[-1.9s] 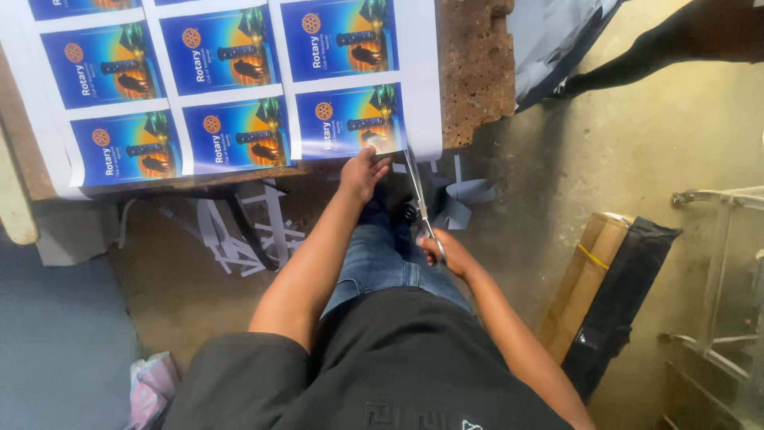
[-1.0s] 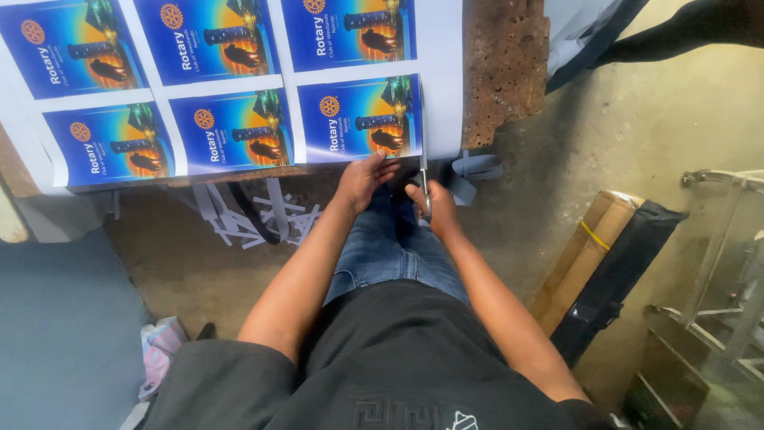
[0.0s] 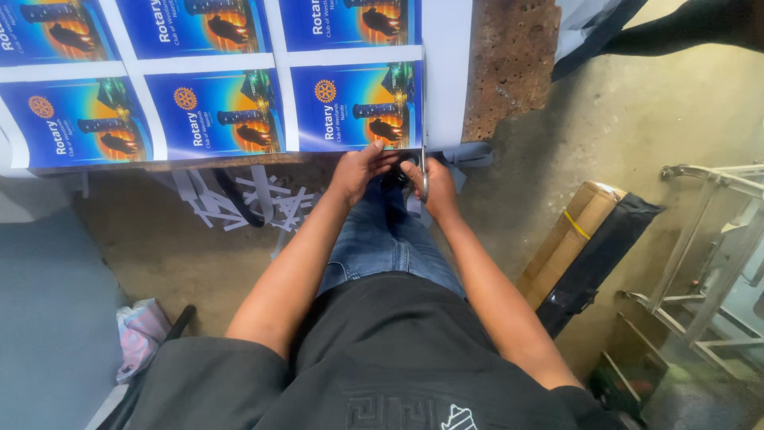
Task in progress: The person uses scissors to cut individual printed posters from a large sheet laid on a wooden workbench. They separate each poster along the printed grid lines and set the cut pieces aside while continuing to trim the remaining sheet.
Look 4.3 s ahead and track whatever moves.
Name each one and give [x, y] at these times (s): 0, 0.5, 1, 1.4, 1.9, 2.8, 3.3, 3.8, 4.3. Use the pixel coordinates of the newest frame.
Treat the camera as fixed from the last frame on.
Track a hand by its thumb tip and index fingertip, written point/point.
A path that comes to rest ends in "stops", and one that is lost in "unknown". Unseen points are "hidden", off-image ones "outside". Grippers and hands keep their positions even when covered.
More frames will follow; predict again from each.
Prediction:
metal scissors: [424, 155] [423, 139] [422, 135] [423, 114] [423, 95] [424, 59] [424, 36] [424, 23] [425, 3]
large printed poster sheet: [227, 72] [228, 70] [227, 72] [226, 72] [228, 73] [220, 67] [217, 59] [217, 56] [219, 49]
right hand: [400, 160]/[414, 179] [400, 140]/[414, 160] [399, 138]/[413, 156] [398, 111]/[415, 134] [393, 93]/[410, 117] [393, 62]/[409, 87] [392, 40]/[412, 72] [393, 26]/[414, 58] [393, 13]/[412, 47]

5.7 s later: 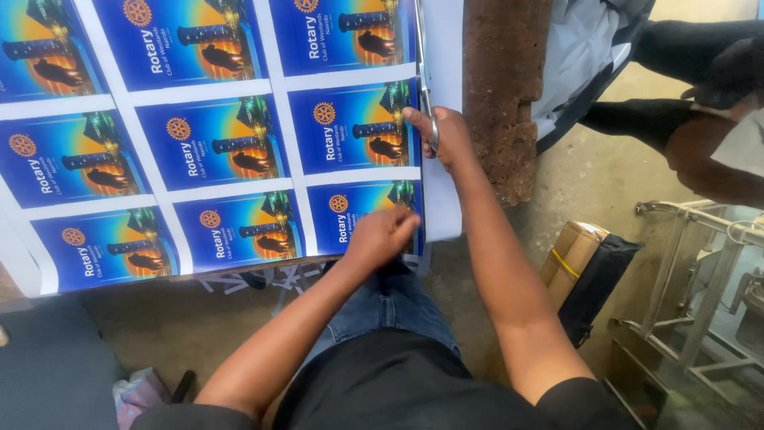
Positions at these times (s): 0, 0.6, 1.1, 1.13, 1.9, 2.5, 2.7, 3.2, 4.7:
metal scissors: [425, 90] [421, 78] [420, 72] [420, 72] [418, 59] [417, 41] [417, 35] [416, 15] outside
left hand: [423, 222]/[417, 222] [441, 201]/[442, 166] stops
right hand: [402, 107]/[422, 131] [398, 107]/[417, 131] [400, 107]/[416, 124] [402, 108]/[416, 124] [405, 97]/[413, 109] [405, 80]/[410, 93] [406, 78]/[411, 90] [402, 58]/[409, 72] outside

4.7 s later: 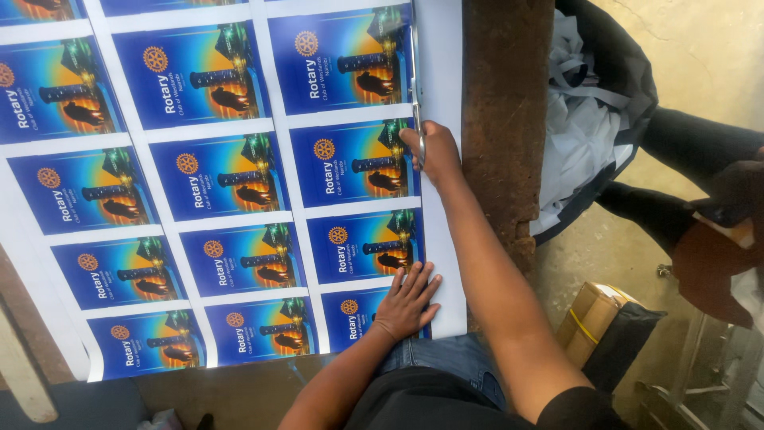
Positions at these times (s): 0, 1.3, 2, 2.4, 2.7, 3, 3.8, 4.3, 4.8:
metal scissors: [415, 96] [410, 54] [411, 41] [412, 37] [410, 24] [411, 25] [403, 20] [427, 139] [454, 261]
left hand: [441, 304]/[443, 275] [435, 305]/[438, 275] [435, 305]/[439, 275] [436, 305]/[439, 274] [436, 305]/[439, 274] [436, 306]/[439, 274] [435, 303]/[438, 273] [426, 310]/[431, 277] [341, 282]/[320, 267]
right hand: [401, 132]/[406, 143] [395, 91]/[397, 102] [398, 77]/[399, 89] [396, 76]/[399, 86] [397, 64]/[397, 73] [398, 65]/[400, 75] [393, 60]/[395, 68] [414, 165]/[425, 177] [443, 291]/[457, 296]

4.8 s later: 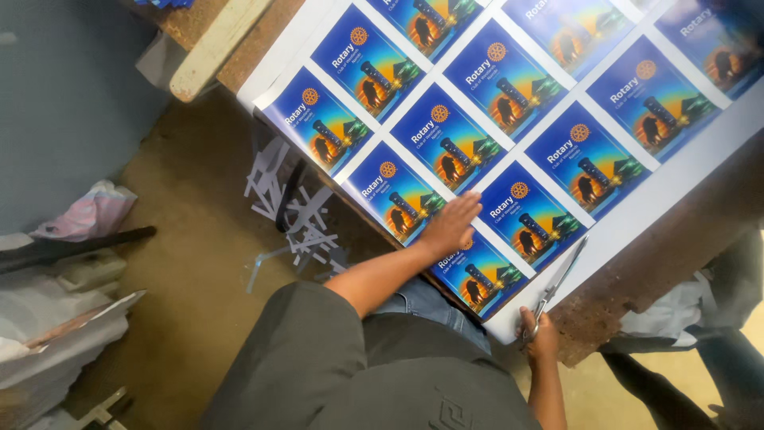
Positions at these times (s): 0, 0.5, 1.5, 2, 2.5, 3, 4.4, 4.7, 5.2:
metal scissors: [549, 294] [551, 290] [553, 322] [550, 337] [545, 365] [550, 401] [554, 350] [553, 332] [542, 319]
large printed poster sheet: [507, 125] [507, 125] [507, 125] [507, 125] [507, 125] [489, 158] [523, 182] [512, 214] [509, 234]
left hand: [474, 228]/[484, 204] [433, 257]/[433, 229] [423, 305]/[408, 291] [404, 317]/[398, 311] [433, 259]/[432, 254] [439, 244]/[437, 252] [475, 298]/[475, 298] [473, 305]/[469, 305] [473, 310]/[475, 312]
right hand: [519, 307]/[522, 320] [521, 304]/[525, 318] [542, 361]/[559, 360] [543, 380]/[555, 378] [538, 411]/[550, 414] outside [565, 390]/[576, 392] [567, 370]/[575, 365] [555, 356]/[561, 348]

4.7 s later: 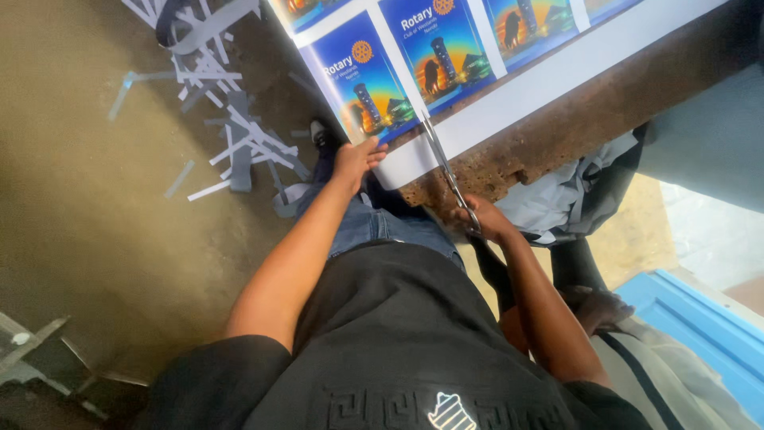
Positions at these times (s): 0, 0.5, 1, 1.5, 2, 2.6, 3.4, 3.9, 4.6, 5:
metal scissors: [449, 174] [441, 170] [441, 170] [441, 170] [435, 158] [432, 155] [427, 142] [427, 138] [424, 133] [422, 128]
large printed poster sheet: [448, 42] [438, 61] [435, 72] [434, 71] [434, 67] [435, 62] [435, 60] [436, 57] stops
right hand: [449, 212]/[458, 210] [443, 205]/[450, 202] [440, 202]/[451, 203] [439, 205]/[451, 205] [434, 192]/[444, 192] [433, 187]/[444, 187] [427, 174]/[438, 176] [426, 172]/[440, 173] [422, 164]/[436, 165] [420, 157]/[432, 159]

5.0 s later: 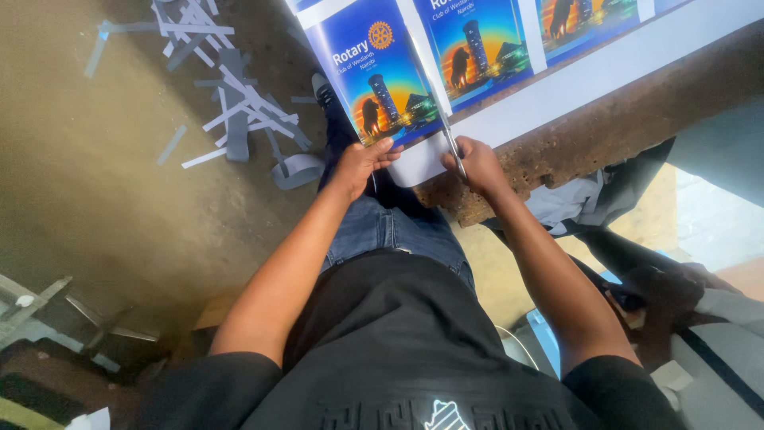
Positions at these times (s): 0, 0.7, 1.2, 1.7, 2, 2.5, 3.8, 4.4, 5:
metal scissors: [445, 124] [443, 115] [439, 109] [436, 100] [435, 97] [431, 83] [436, 110] [447, 160] [412, 144]
large printed poster sheet: [474, 45] [474, 44] [480, 38] [485, 35] [487, 30] [495, 17] outside stops
single blue Rotary poster: [375, 76] [372, 74] [373, 74] [372, 70] [373, 72] [372, 71] [336, 54] outside outside
left hand: [395, 138]/[395, 145] [394, 136]/[395, 142] [394, 137]/[393, 140] [393, 136]/[392, 137] [392, 137]/[391, 138] [391, 136]/[391, 138] [367, 129]/[362, 133] [319, 20]/[314, 15] outside/[304, 12]
right hand: [442, 158]/[454, 159] [435, 146]/[446, 149] [432, 139]/[443, 141] [427, 123]/[437, 124] [432, 127]/[438, 126] [431, 113]/[434, 119] [442, 160]/[453, 161] [444, 207]/[455, 204] [403, 189]/[418, 198]

